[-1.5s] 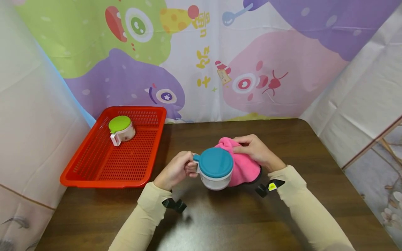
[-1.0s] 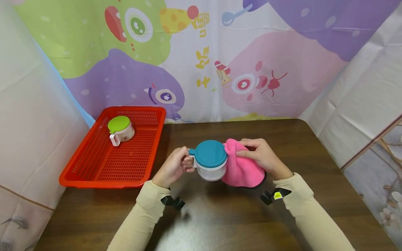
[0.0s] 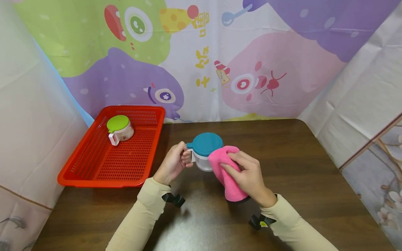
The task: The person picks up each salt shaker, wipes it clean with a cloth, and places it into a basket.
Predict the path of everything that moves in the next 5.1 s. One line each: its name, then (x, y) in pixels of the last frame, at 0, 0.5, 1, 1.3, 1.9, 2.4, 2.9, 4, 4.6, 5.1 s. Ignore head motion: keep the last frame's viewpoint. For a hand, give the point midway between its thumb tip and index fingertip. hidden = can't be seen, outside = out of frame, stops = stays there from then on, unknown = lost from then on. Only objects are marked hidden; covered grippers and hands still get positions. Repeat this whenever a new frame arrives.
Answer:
white salt shaker with blue lid: (206, 151) (207, 146) (211, 147) (210, 146) (206, 145) (206, 147) (208, 152) (211, 160) (213, 163) (213, 165)
pink cleaning cloth: (229, 174) (221, 173) (214, 177) (215, 178) (220, 176) (227, 178) (233, 174) (239, 164) (241, 159) (237, 157)
left hand: (185, 150) (186, 149) (190, 149) (189, 149) (185, 148) (184, 149) (185, 152) (188, 157) (190, 158) (192, 159)
right hand: (221, 160) (212, 162) (206, 169) (207, 172) (215, 168) (222, 162) (228, 154) (229, 146) (227, 150) (224, 154)

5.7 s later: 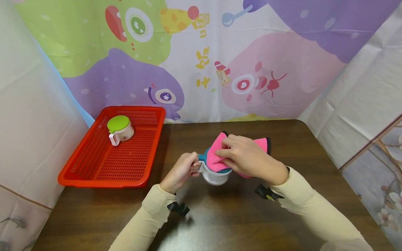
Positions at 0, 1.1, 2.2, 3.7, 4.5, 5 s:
white salt shaker with blue lid: (215, 173) (217, 169) (210, 167) (216, 168) (212, 165) (209, 166)
pink cleaning cloth: (229, 153) (242, 162) (238, 164) (241, 164) (244, 166) (240, 168)
right hand: (218, 157) (220, 145) (219, 157) (217, 146) (227, 151) (221, 158)

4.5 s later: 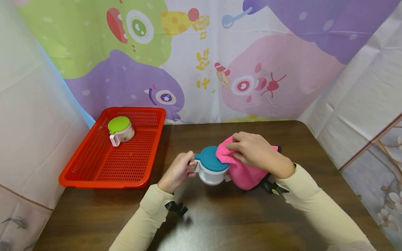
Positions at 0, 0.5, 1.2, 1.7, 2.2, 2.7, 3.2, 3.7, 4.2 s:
white salt shaker with blue lid: (212, 165) (209, 167) (214, 175) (216, 174) (217, 173) (216, 171) (213, 168) (210, 165) (208, 161)
right hand: (227, 151) (221, 158) (215, 158) (214, 154) (219, 149) (222, 149) (226, 149) (229, 149) (233, 151)

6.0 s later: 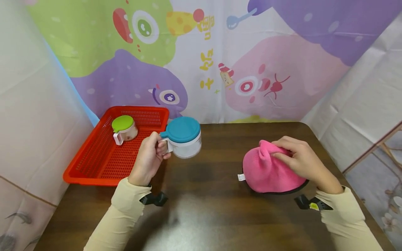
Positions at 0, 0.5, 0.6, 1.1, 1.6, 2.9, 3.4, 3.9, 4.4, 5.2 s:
white salt shaker with blue lid: (183, 137) (164, 129) (159, 128) (147, 123) (140, 121) (133, 117) (133, 117) (133, 118) (135, 120) (142, 123)
pink cleaning cloth: (271, 169) (277, 168) (279, 168) (284, 168) (288, 168) (290, 168) (289, 170) (287, 172) stops
left hand: (161, 142) (143, 136) (139, 135) (128, 131) (122, 127) (117, 124) (119, 123) (121, 124) (124, 124) (131, 124)
right hand: (265, 151) (273, 151) (274, 150) (279, 150) (282, 149) (284, 149) (281, 150) stops

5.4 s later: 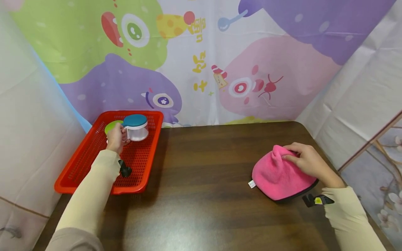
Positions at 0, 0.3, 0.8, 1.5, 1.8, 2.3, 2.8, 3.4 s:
left hand: (126, 129) (128, 129) (128, 130) (130, 131) (130, 131) (133, 132) (137, 136) (137, 138)
right hand: (275, 153) (275, 154) (277, 156) (282, 160) stops

